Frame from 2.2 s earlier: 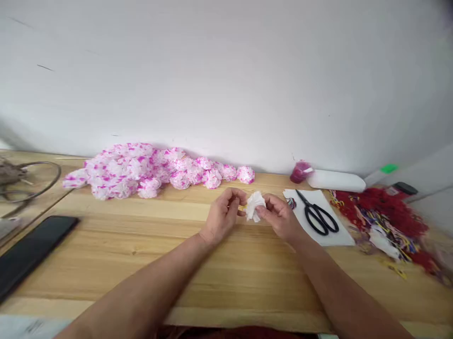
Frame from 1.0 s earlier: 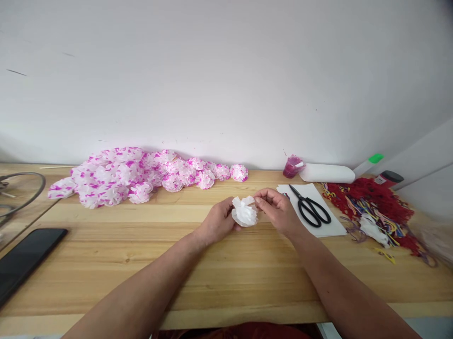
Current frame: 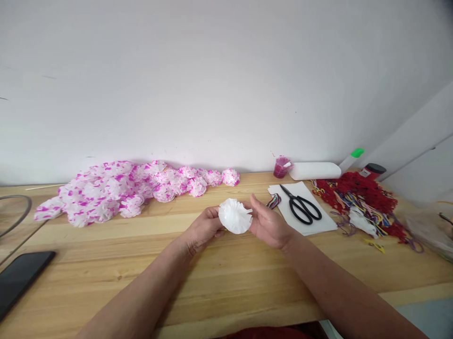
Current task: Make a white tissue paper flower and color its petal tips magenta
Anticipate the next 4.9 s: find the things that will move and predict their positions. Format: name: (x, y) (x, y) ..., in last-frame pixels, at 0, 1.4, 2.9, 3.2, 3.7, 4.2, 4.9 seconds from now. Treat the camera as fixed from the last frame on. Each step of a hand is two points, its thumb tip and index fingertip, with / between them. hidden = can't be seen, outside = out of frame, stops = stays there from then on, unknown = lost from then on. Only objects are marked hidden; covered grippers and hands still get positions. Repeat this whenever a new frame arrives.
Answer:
white tissue paper flower: (235, 216) (243, 216) (246, 217) (250, 221) (244, 214) (232, 207) (225, 200)
left hand: (234, 223)/(232, 223) (243, 226)/(231, 226) (243, 222)/(246, 221) (248, 226)/(249, 227) (242, 221)/(239, 224) (236, 216)/(231, 218) (225, 211)/(222, 209)
right hand: (251, 194)/(229, 209) (223, 228)/(228, 219) (227, 222)/(229, 209) (233, 214)/(227, 211) (232, 218)/(232, 203) (241, 217)/(235, 204) (237, 223)/(233, 193)

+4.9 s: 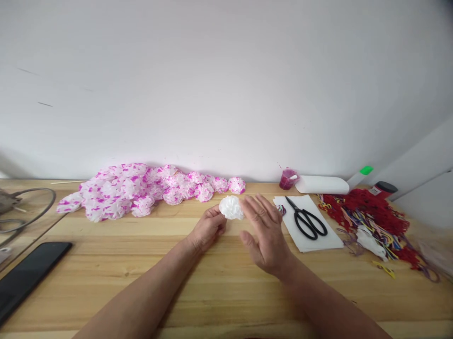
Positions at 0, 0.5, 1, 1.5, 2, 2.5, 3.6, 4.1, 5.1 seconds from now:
white tissue paper flower: (231, 208) (233, 214) (232, 213) (236, 217) (236, 224) (228, 208) (229, 207) (227, 208) (226, 212)
white dye applicator stick with magenta tip: (292, 178) (292, 178) (292, 178) (292, 178) (292, 178) (294, 178) (292, 167) (299, 166) (241, 219)
left hand: (231, 218)/(228, 217) (235, 220)/(231, 222) (234, 219)/(233, 217) (237, 222)/(236, 223) (239, 228)/(240, 228) (229, 213)/(230, 207) (228, 211)/(231, 205) (230, 213)/(231, 203) (230, 217)/(230, 207)
right hand: (242, 231)/(241, 202) (243, 231)/(237, 207) (251, 224)/(242, 208) (252, 233)/(241, 218) (239, 239)/(229, 219) (296, 180)/(297, 177) (294, 164)/(293, 165) (302, 162)/(302, 164) (261, 220)/(260, 220)

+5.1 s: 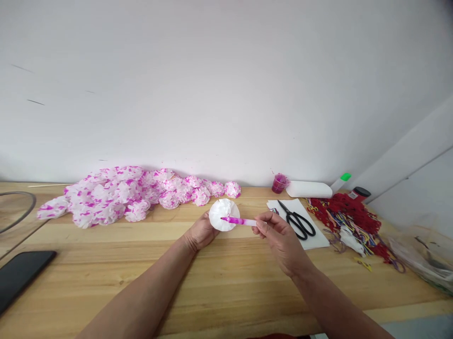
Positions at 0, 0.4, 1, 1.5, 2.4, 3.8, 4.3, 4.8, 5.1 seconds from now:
white tissue paper flower: (224, 215) (222, 214) (227, 225) (227, 227) (233, 231) (236, 229) (235, 224) (232, 219) (232, 221)
white dye applicator stick with magenta tip: (239, 221) (249, 219) (250, 210) (252, 222) (251, 214) (249, 232) (248, 236) (248, 235) (251, 228)
left hand: (229, 220)/(228, 210) (226, 217)/(228, 209) (230, 226)/(236, 221) (230, 226)/(238, 222) (232, 233)/(238, 231) (234, 231)/(241, 229) (232, 228)/(237, 228) (229, 225)/(235, 220) (228, 226)/(233, 223)
right hand: (258, 221)/(257, 221) (267, 222)/(265, 220) (265, 210)/(264, 210) (265, 218)/(264, 220) (264, 218)/(265, 214) (263, 238)/(261, 230) (264, 238)/(263, 235) (264, 231)/(263, 229) (265, 225)/(264, 223)

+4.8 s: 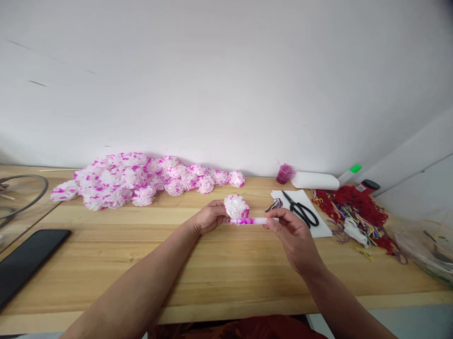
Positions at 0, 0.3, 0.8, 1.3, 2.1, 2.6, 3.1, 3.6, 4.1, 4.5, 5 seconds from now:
white tissue paper flower: (236, 207) (236, 209) (236, 207) (236, 210) (235, 211) (235, 212) (233, 205) (235, 204) (233, 199) (222, 188) (174, 166)
white dye applicator stick with magenta tip: (253, 221) (256, 215) (255, 215) (261, 208) (257, 211) (263, 206) (281, 183) (291, 169) stops
left hand: (233, 212)/(239, 208) (233, 213)/(237, 211) (233, 211)/(239, 208) (234, 213)/(239, 208) (234, 214)/(240, 207) (234, 216)/(239, 209) (233, 210)/(236, 200) (233, 208)/(236, 203) (231, 204)/(234, 199) (222, 195)/(222, 195) (178, 169)/(177, 169)
right hand: (269, 219)/(267, 217) (270, 213)/(269, 211) (270, 215)/(269, 213) (272, 213)/(272, 210) (269, 216)/(268, 211) (276, 209)/(274, 204) (296, 185)/(296, 182) (295, 165)/(295, 165) (248, 221)/(246, 219) (242, 225)/(241, 228) (241, 226)/(242, 229)

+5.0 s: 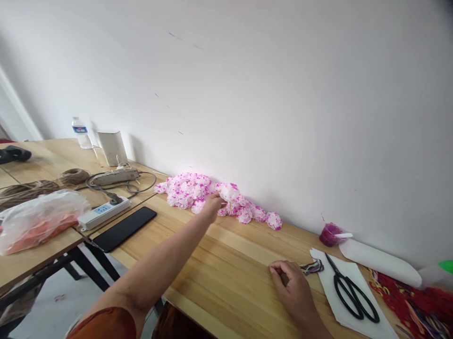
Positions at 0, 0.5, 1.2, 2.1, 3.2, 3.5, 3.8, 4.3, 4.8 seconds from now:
white tissue paper flower: (229, 192) (184, 171) hidden hidden hidden hidden hidden hidden hidden
black scissors: (347, 288) (347, 288) (347, 288) (347, 288) (348, 275) (352, 275) (352, 275) (358, 274) (372, 277)
white tissue sheet: (352, 295) (352, 295) (352, 295) (352, 295) (352, 295) (352, 295) (349, 288) (350, 291) (353, 273)
left hand: (231, 196)/(229, 195) (182, 170)/(180, 171) (206, 198)/(210, 195) (215, 214)/(215, 208) (341, 313)/(340, 314) (339, 305)/(338, 314) (345, 318)/(339, 315) (340, 299)/(340, 305) (340, 250)/(333, 253)
right hand: (272, 267)/(271, 272) (271, 267)/(271, 271) (271, 267)/(271, 271) (307, 268)/(302, 265) (366, 297)/(371, 288) (371, 298)/(376, 288) (370, 298)/(377, 287) (377, 300)/(385, 289) (389, 298)/(399, 293)

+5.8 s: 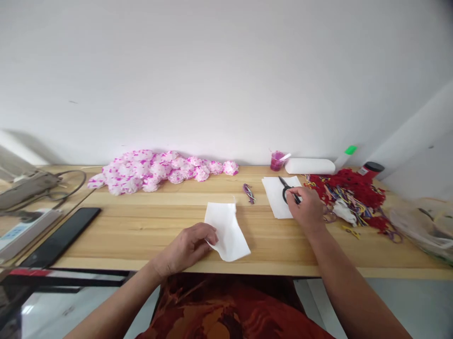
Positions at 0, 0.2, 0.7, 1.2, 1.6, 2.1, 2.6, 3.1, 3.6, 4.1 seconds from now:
white tissue sheet: (227, 231) (218, 241) (207, 239) (207, 232) (207, 227) (204, 225) stops
left hand: (212, 244)/(214, 246) (204, 251)/(207, 253) (196, 250)/(199, 250) (195, 235)/(193, 236) (196, 228)/(195, 231) (193, 226)/(192, 228) (193, 221)/(192, 226) (193, 220)/(191, 227) (194, 220)/(189, 227) (193, 221)/(191, 220)
right hand: (289, 193)/(288, 195) (256, 221)/(254, 217) (242, 305)/(234, 243) (230, 239)/(239, 247) (229, 225)/(240, 236) (226, 223)/(238, 233) (226, 220)/(239, 231) stops

